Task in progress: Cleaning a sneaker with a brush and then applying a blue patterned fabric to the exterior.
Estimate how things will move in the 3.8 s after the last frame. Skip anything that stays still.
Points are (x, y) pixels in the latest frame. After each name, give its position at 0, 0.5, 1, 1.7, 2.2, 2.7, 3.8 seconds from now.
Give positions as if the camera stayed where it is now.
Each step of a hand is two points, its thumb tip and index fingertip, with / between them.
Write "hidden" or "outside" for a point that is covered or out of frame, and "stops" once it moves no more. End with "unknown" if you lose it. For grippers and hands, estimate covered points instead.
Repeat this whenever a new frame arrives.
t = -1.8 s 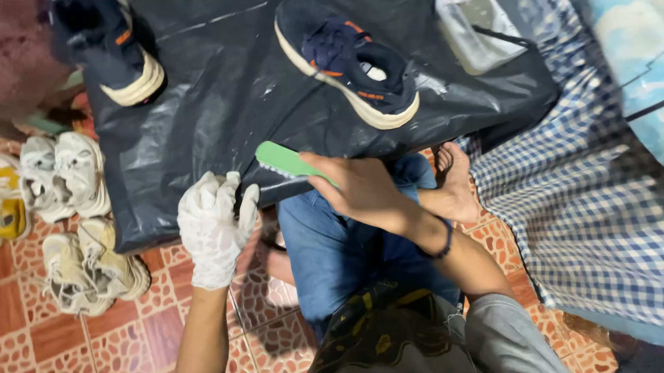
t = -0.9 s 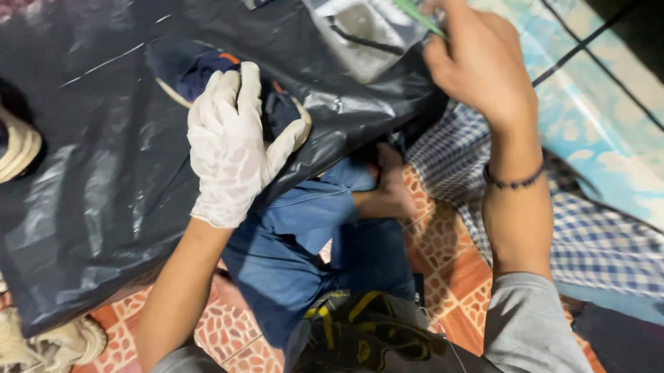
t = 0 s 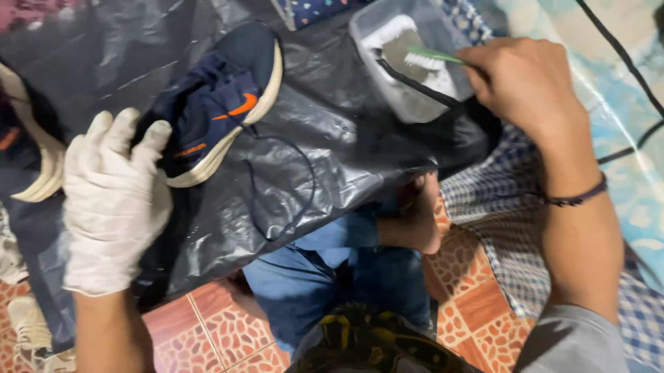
green scrub brush: (440, 58) (464, 43) (498, 19) (480, 23) (525, 30) (279, 132) (242, 129)
navy sneaker with orange swoosh: (210, 107) (197, 108) (197, 108) (197, 108) (211, 90) (216, 103) (225, 91)
left hand: (144, 166)/(161, 128) (256, 168)/(278, 136) (257, 164)/(277, 136) (343, 249)/(301, 259) (210, 140)/(202, 137) (194, 118)/(186, 112) (221, 91)/(175, 101)
right hand: (466, 71)/(452, 54) (492, 65)/(483, 48) (528, 56)/(516, 30) (510, 60)/(503, 34) (550, 48)/(540, 27) (303, 153)/(297, 130) (260, 137)/(239, 125)

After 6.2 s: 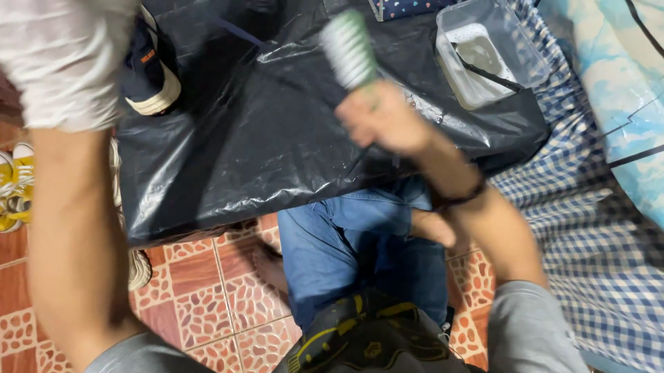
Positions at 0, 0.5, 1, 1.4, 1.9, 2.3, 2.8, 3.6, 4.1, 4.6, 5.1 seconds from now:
green scrub brush: (355, 64) (371, 54) (386, 23) (296, 141) (289, 127) (342, 104) (357, 98) (375, 95) (299, 132) (339, 97) (393, 86)
navy sneaker with orange swoosh: hidden (186, 122) (192, 142) stops
right hand: (342, 111)/(349, 118) (389, 68)/(389, 67) (394, 43)/(410, 37) (303, 146)/(314, 133) (297, 151)/(295, 130) (350, 122)/(344, 106) (364, 114)/(359, 98) (382, 112)/(378, 98) (311, 158)/(299, 135) (346, 130)/(343, 110) (395, 106)/(397, 86)

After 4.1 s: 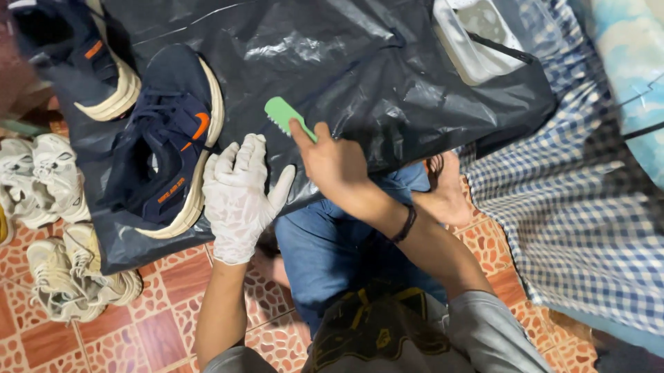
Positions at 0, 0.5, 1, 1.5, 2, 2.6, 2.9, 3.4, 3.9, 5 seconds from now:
green scrub brush: (293, 121) (336, 80) (391, 62) (336, 95) (420, 12) (350, 92) (393, 49) (394, 63) (305, 119) (404, 69)
left hand: (295, 174)/(261, 137) (290, 170)/(261, 142) (287, 164)/(261, 141) (284, 163)/(258, 142) (274, 164)/(243, 139) (316, 169)/(282, 129) (316, 169)/(282, 129) (317, 168)/(283, 129) (313, 168)/(282, 132) (307, 164)/(280, 131)
right hand: (308, 149)/(293, 125) (347, 116)/(341, 93) (394, 85)/(394, 62) (344, 119)/(339, 109) (419, 47)/(430, 11) (358, 115)/(354, 105) (400, 82)/(395, 55) (401, 85)/(397, 65) (325, 151)/(305, 127) (407, 90)/(402, 70)

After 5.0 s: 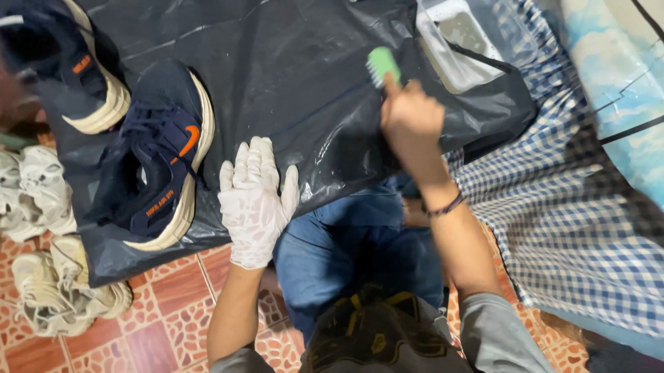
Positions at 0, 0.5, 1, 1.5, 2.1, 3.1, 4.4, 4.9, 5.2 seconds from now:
green scrub brush: (388, 75) (293, 129) (412, 51) (333, 103) (299, 127) (408, 58) (405, 49) (365, 78) (337, 75)
left hand: (294, 171)/(266, 139) (291, 169)/(263, 141) (294, 169)/(264, 141) (297, 173)/(267, 141) (295, 173)/(267, 140) (295, 170)/(265, 138) (283, 174)/(265, 140) (281, 173)/(263, 141) (285, 170)/(264, 135)
right hand: (393, 96)/(387, 76) (314, 164)/(297, 137) (413, 75)/(413, 49) (342, 135)/(331, 111) (319, 163)/(302, 137) (410, 85)/(408, 62) (406, 78)/(404, 51) (373, 98)/(368, 81) (339, 99)/(355, 84)

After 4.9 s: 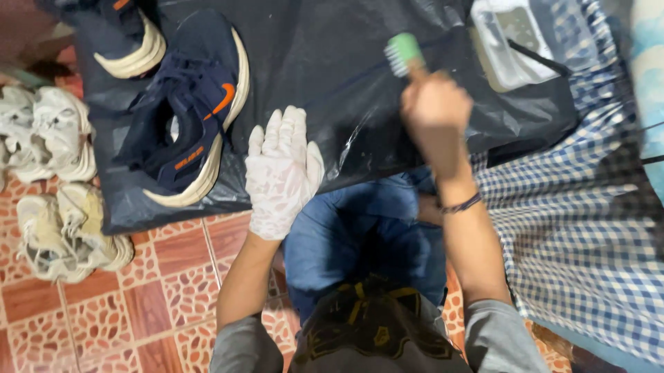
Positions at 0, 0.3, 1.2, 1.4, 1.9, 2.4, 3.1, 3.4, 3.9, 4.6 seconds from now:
green scrub brush: (410, 62) (382, 55) (391, 24) (370, 24) (370, 64) (315, 78) outside (328, 77) outside (555, 51)
left hand: (312, 148)/(300, 111) (317, 145)/(301, 105) (287, 118)/(253, 70) (291, 123)/(260, 87) (295, 127)/(261, 93) (295, 125)/(260, 91) (295, 122)/(260, 91) (297, 124)/(262, 91) (279, 120)/(260, 93) (274, 100)/(262, 97)
right hand: (414, 85)/(412, 66) (380, 80)/(398, 67) (402, 43)/(415, 40) (370, 49)/(393, 44) (375, 85)/(374, 82) (328, 112)/(319, 76) (461, 25)/outside (338, 106)/(331, 87) (541, 34)/(546, 16) (366, 108)/(357, 79)

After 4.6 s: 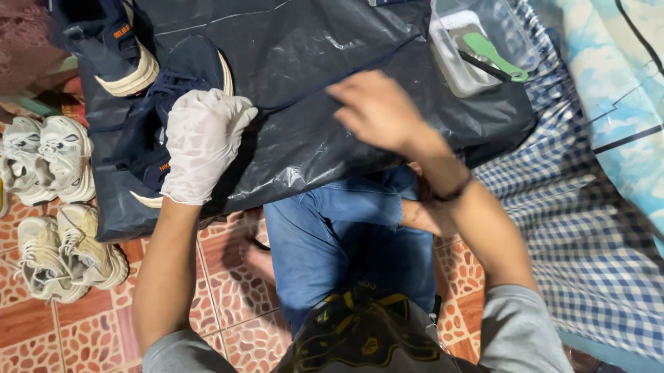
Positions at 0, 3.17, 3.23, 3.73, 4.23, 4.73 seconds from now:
green scrub brush: (494, 57) (518, 16) (519, 15) (515, 12) (407, 29) (277, 119)
left hand: (255, 110)/(244, 108) (241, 117)/(230, 138) (259, 123)/(239, 136) (245, 122)/(232, 121) (235, 114)/(223, 130) (275, 161)/(254, 132)
right hand: (339, 115)/(329, 90) (546, 30)/(560, 38) (549, 31)/(558, 33) (552, 36)/(560, 37) (433, 63)/(427, 39) (298, 152)/(289, 125)

